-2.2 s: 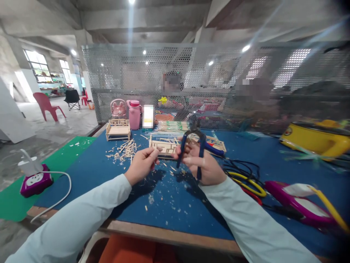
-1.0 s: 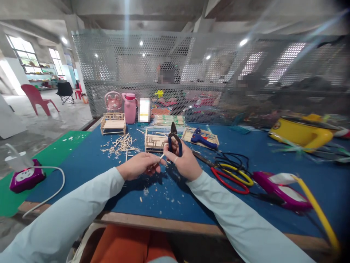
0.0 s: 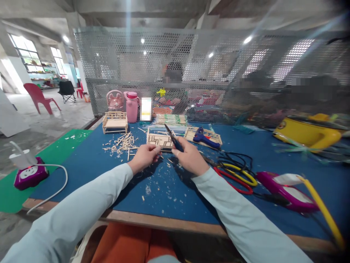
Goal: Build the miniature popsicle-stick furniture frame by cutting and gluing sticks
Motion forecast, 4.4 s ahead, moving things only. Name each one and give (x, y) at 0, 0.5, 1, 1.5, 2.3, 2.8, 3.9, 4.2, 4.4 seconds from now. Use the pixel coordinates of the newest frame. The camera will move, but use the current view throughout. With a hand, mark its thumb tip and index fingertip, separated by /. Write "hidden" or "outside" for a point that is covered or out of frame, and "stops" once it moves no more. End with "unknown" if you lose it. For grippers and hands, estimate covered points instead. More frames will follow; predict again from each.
dark blue-handled cutting pliers: (174, 140) (179, 134) (183, 132) (186, 132) (179, 135) (176, 141) (171, 148) (167, 150) (166, 151)
left hand: (162, 146)/(160, 155) (159, 147)/(154, 156) (159, 147)/(156, 156) (162, 150)/(159, 159) (159, 146)/(157, 154) (161, 149)/(158, 157) (158, 151)/(151, 159) (158, 148)/(156, 156) (157, 148)/(153, 157)
right hand: (173, 150)/(170, 145) (175, 144)/(177, 143) (178, 142)/(179, 141) (178, 142)/(179, 138) (173, 145)/(176, 143) (176, 150)/(172, 145) (181, 159)/(168, 148) (173, 159)/(165, 152) (169, 158)/(165, 154)

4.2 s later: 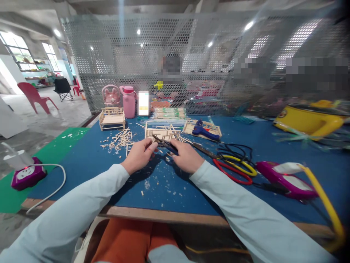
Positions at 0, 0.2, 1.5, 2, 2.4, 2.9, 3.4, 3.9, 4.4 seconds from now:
dark blue-handled cutting pliers: (166, 145) (165, 145) (164, 149) (165, 143) (173, 140) (175, 132) (174, 138) (170, 141) (171, 135)
small thin wooden stick: (156, 142) (154, 142) (158, 145) (150, 139) (144, 133) (162, 142) (164, 148) (155, 140) (157, 141)
left hand: (156, 143)/(154, 151) (155, 142)/(152, 152) (155, 145)/(151, 155) (162, 147)/(154, 151) (145, 138)/(148, 136) (162, 140)/(162, 143) (163, 151)/(163, 159) (156, 139)/(153, 147) (158, 136)/(155, 142)
right hand: (172, 153)/(164, 147) (168, 152)/(164, 148) (170, 157)/(163, 149) (169, 152)/(165, 145) (179, 154)/(167, 138) (163, 145)/(165, 141) (166, 149)/(165, 144) (170, 150)/(165, 142) (165, 146)/(163, 142)

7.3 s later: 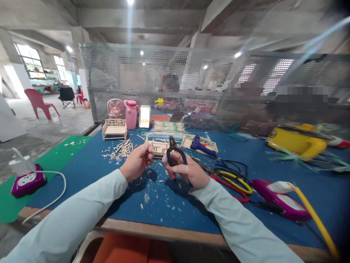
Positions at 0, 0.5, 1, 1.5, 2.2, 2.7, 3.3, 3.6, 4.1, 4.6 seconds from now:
dark blue-handled cutting pliers: (174, 150) (160, 170) (171, 159) (169, 160) (164, 158) (165, 164) (163, 163) (161, 163) (157, 170) (159, 174)
scissors with red and yellow handles: (219, 176) (219, 176) (219, 176) (219, 176) (219, 176) (219, 176) (219, 176) (219, 176) (219, 176) (212, 174)
small thin wooden stick: (150, 144) (146, 145) (150, 148) (157, 155) (152, 157) (158, 156) (157, 157) (155, 156) (150, 152) (156, 154)
left hand: (150, 140)/(150, 152) (145, 143)/(146, 149) (152, 146)/(150, 156) (158, 156)/(153, 164) (152, 164)/(150, 161) (157, 156)/(153, 168) (155, 155)/(150, 167) (154, 155)/(150, 169) (148, 152)/(149, 158) (155, 154)/(155, 162)
right hand: (172, 171)/(164, 163) (165, 180)/(161, 164) (168, 167)/(164, 156) (171, 170)/(164, 158) (171, 167)/(165, 156) (168, 170)/(160, 161) (167, 171)/(162, 159) (167, 171)/(164, 157) (155, 179)/(158, 162) (208, 175)/(209, 177)

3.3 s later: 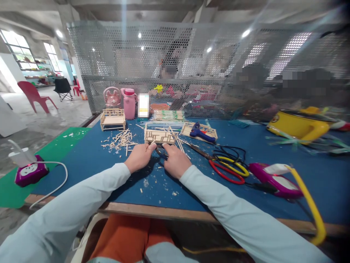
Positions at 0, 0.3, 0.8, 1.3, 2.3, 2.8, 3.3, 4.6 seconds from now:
dark blue-handled cutting pliers: (162, 150) (160, 150) (156, 156) (157, 161) stops
scissors with red and yellow handles: (214, 160) (214, 160) (214, 160) (211, 159) (217, 166) (232, 146) (163, 153) (165, 159)
small thin wooden stick: (156, 145) (154, 145) (149, 140) (155, 142) (156, 143) (159, 142) (159, 143) (162, 150)
left hand: (154, 144)/(150, 155) (153, 143)/(149, 157) (148, 140)/(148, 146) (154, 142)/(154, 150) (157, 143)/(156, 152) (157, 143)/(152, 154) (157, 143)/(152, 155) (161, 147)/(154, 157)
right hand: (167, 158)/(161, 147) (167, 158)/(164, 145) (155, 166)/(158, 150) (207, 161)/(208, 162) (225, 172)/(218, 159) (220, 164)/(217, 145) (169, 163)/(160, 157) (163, 165)/(161, 162)

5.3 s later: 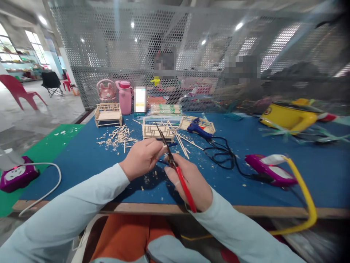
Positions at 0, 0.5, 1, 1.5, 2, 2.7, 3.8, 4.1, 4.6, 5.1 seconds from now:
scissors with red and yellow handles: (172, 161) (185, 144) (196, 135) (191, 140) (189, 138) (166, 146) (166, 150) (167, 149) (211, 157) (204, 160)
small thin wooden stick: (166, 147) (167, 148) (168, 147) (169, 148) (169, 150) (160, 133) (162, 135) (162, 136) (165, 142) (160, 139)
left hand: (165, 148)/(159, 157) (169, 150)/(158, 158) (176, 158)/(167, 153) (172, 149)/(168, 154) (173, 150)/(166, 154) (161, 135)/(158, 136) (159, 138)/(161, 138) (159, 141)/(161, 140) (163, 142)/(160, 147) (163, 138)/(161, 150)
right hand: (167, 166)/(167, 168) (174, 149)/(177, 164) (169, 147)/(173, 146) (165, 152)/(170, 149) (168, 150)/(172, 146) (164, 153)/(163, 162) (169, 155)/(156, 161) (167, 153)/(163, 168) (198, 157)/(217, 177) (204, 166)/(219, 170)

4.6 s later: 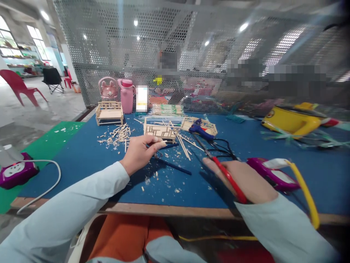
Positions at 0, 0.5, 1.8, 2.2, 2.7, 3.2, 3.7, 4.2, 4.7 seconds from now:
scissors with red and yellow handles: (213, 159) (206, 162) (217, 163) stops
small thin wooden stick: (167, 142) (162, 139) (156, 137) (163, 133) (159, 131) stops
left hand: (165, 142)/(162, 148) (165, 138)/(162, 150) (156, 137)/(156, 143) (142, 130)/(138, 139) (141, 131)/(141, 121) (147, 128)/(147, 117) (157, 131)/(156, 119) stops
right hand: (200, 159)/(219, 179) (205, 167)/(220, 173) (156, 137)/(156, 139) (161, 136)/(160, 140) (156, 144)/(154, 143) (157, 128)/(155, 129) (157, 129)/(154, 129) stops

